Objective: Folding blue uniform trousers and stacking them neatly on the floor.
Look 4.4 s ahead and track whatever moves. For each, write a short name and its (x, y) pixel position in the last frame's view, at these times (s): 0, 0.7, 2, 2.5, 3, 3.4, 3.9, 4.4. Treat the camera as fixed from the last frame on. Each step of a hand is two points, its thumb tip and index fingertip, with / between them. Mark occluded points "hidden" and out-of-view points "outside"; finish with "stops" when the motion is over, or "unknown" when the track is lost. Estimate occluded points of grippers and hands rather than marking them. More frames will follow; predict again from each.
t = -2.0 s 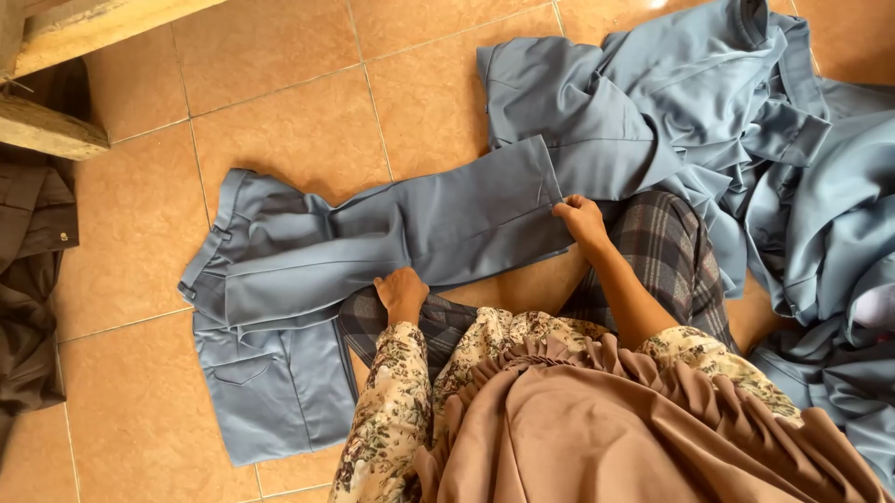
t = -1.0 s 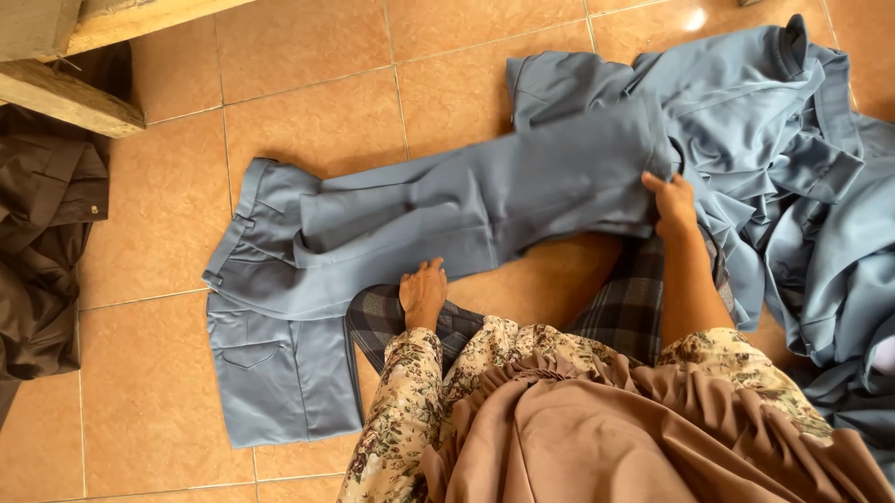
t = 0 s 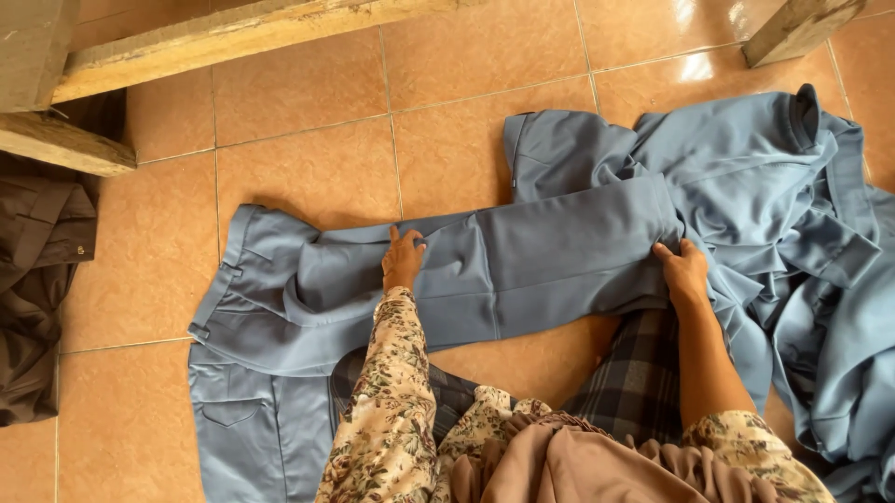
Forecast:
blue uniform trousers: (447, 277) (445, 280) (499, 276) (505, 277) (458, 295) (419, 281) (417, 287) (434, 289)
left hand: (422, 247)/(420, 240) (497, 327)/(492, 295) (443, 343)/(450, 332) (460, 355)/(464, 330) (581, 357)/(581, 316) (394, 296)/(408, 311) (411, 307)/(390, 293) (443, 334)/(438, 301)
right hand: (661, 246)/(678, 243) (656, 253)/(656, 249) (777, 274)/(772, 267) (792, 267)/(789, 254) (647, 276)/(672, 219) (502, 296)/(507, 264) (570, 287)/(580, 270) (571, 293)/(578, 272)

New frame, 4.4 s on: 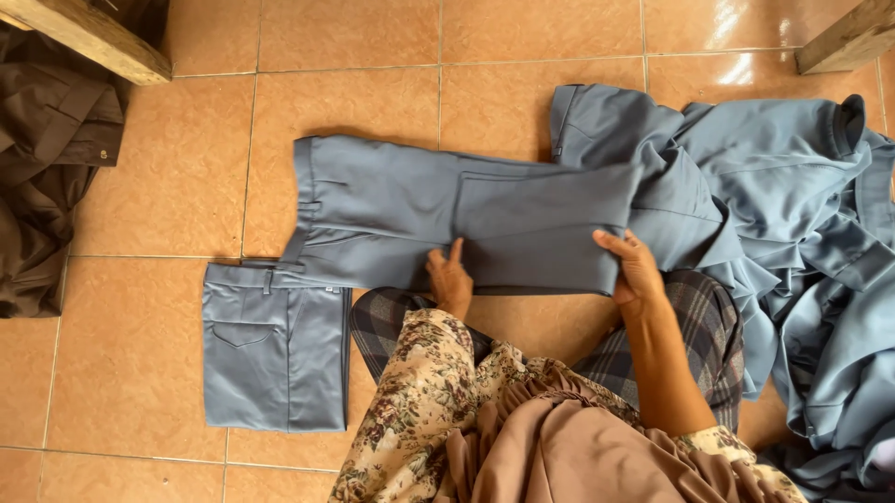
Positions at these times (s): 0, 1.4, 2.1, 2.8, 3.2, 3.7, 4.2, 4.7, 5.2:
blue uniform trousers: (461, 224) (463, 208) (459, 226) (518, 209) (513, 211) (499, 232) (402, 230) (301, 329) (305, 334)
left hand: (461, 271)/(460, 239) (419, 259)/(392, 252) (445, 271)/(441, 275) (507, 251)/(485, 239) (486, 271)/(468, 269) (481, 286)/(461, 278) (343, 297)/(330, 291) (318, 406)/(293, 408) (331, 412)/(303, 420)
right hand: (599, 236)/(607, 219) (502, 296)/(506, 242) (524, 285)/(520, 236) (543, 275)/(530, 281) (535, 270)/(531, 276) (584, 220)/(593, 222) (438, 163)/(445, 145) (349, 288)/(363, 266) (362, 290)/(363, 270)

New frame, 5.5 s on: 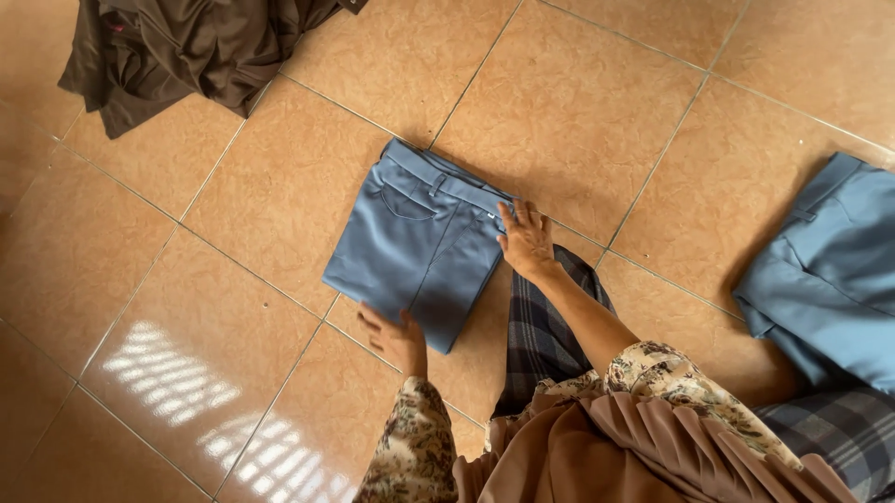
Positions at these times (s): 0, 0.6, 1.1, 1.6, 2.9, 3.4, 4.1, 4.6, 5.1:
blue uniform trousers: (828, 272) (828, 272) (828, 272) (885, 308) (834, 300) (759, 310) (695, 211) (670, 227) (654, 206)
left hand: (406, 314)/(362, 301) (525, 233)/(498, 199) (648, 248)/(636, 208) (711, 323)/(704, 293) (711, 223)/(696, 203) (659, 278)/(600, 262) (601, 68)/(558, 53) (658, 239)/(648, 267) (710, 214)/(671, 229)
right hand: (500, 235)/(501, 202) (558, 234)/(569, 198) (679, 264)/(703, 235) (798, 308)/(797, 307) (845, 229)/(841, 223) (663, 335)/(674, 315) (822, 336)/(812, 334) (740, 305)/(736, 305) (805, 344)/(797, 337)

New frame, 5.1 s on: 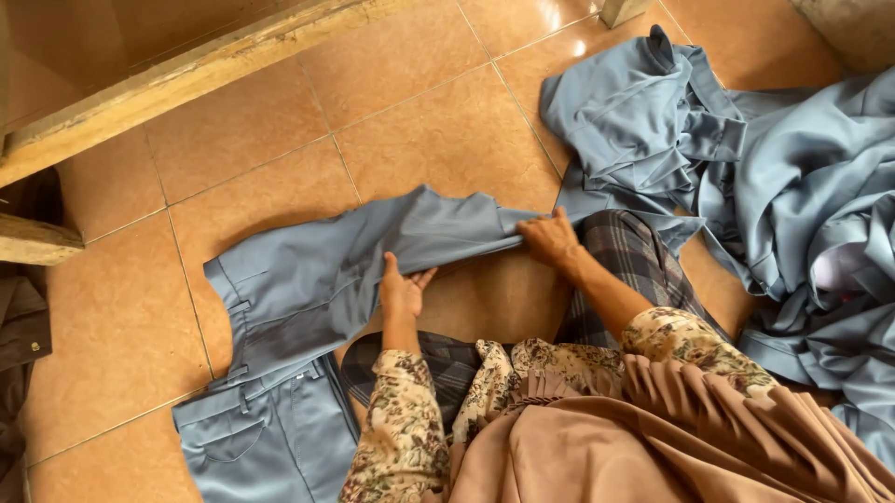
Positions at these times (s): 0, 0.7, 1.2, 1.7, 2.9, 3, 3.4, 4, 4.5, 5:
blue uniform trousers: (385, 251) (337, 199) (353, 261) (352, 263) (368, 267) (370, 265) (396, 258) (442, 247) (383, 265) (382, 267)
left hand: (386, 246)/(394, 265) (160, 311)/(183, 295) (266, 352)/(231, 384) (387, 320)/(375, 282) (393, 318)/(379, 281) (393, 315)/(376, 281) (415, 300)/(396, 273) (533, 266)/(524, 238) (397, 277)/(391, 283) (401, 297)/(386, 292)
right hand: (531, 234)/(526, 234) (456, 170)/(447, 173) (506, 232)/(511, 233) (478, 223)/(489, 217) (502, 230)/(516, 222) (501, 226)/(511, 212) (538, 208)/(539, 186) (595, 159)/(585, 119) (460, 241)/(462, 216) (508, 261)/(506, 244)

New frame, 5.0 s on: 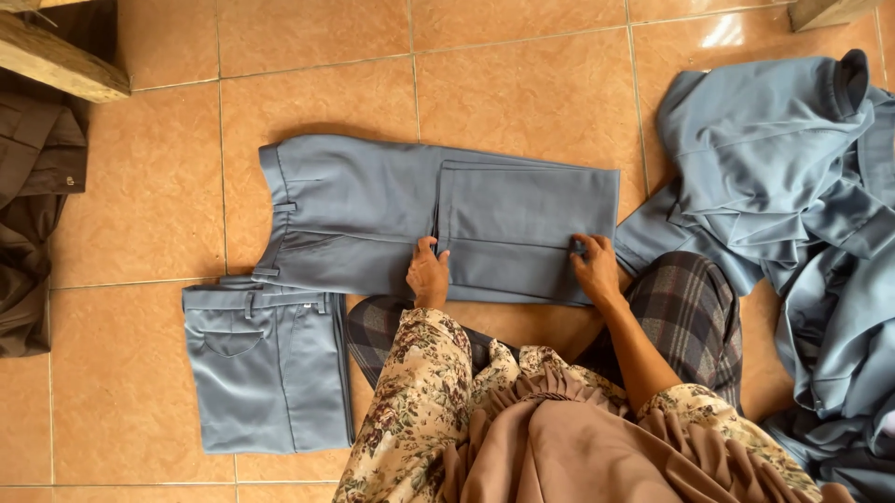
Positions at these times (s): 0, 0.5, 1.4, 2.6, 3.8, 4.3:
blue uniform trousers: (441, 224) (443, 222) (473, 214) (512, 214) (512, 211) (469, 197)
left hand: (446, 254)/(433, 244) (446, 242)/(440, 243) (483, 288)/(471, 248) (435, 261)/(420, 254) (484, 265)/(473, 264) (522, 214)/(487, 171)
right hand: (571, 257)/(575, 238) (594, 251)/(592, 236) (638, 226)/(644, 213) (523, 280)/(527, 242) (550, 296)/(556, 239) (533, 268)/(529, 256)

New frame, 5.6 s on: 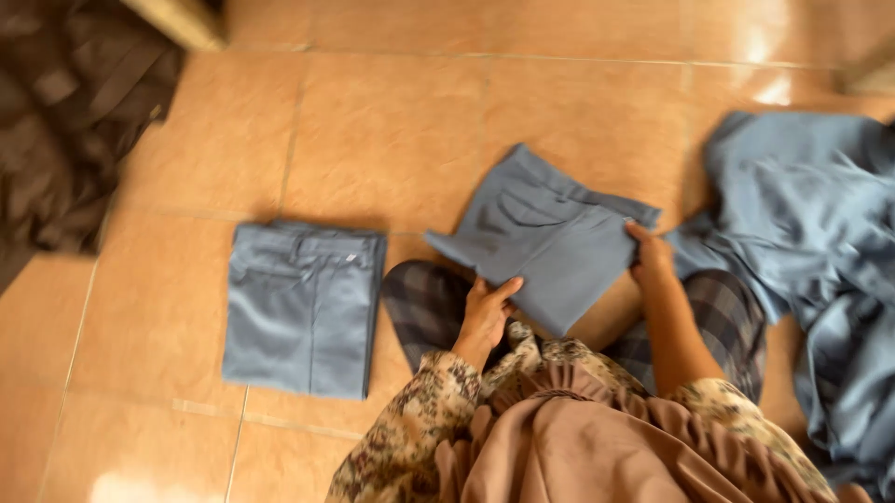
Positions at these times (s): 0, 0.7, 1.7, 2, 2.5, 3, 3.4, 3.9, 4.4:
blue uniform trousers: (548, 238) (271, 298) (311, 305) (311, 305) (311, 305) (311, 305) (311, 305) hidden hidden
left hand: (523, 280)/(491, 263) (274, 378)/(237, 375) (303, 356)/(262, 357) (343, 278)/(306, 269) (459, 218)/(429, 198) (558, 212)/(537, 186) (688, 233)/(677, 202) (807, 316)/(818, 291) (877, 384)/(886, 366)
right hand: (630, 221)/(641, 228) (319, 223)/(348, 199) (366, 258)/(367, 222) (387, 249)/(387, 213) (489, 214)/(502, 181) (585, 211)/(609, 182) (712, 232)/(744, 214) (869, 318)/outside outside

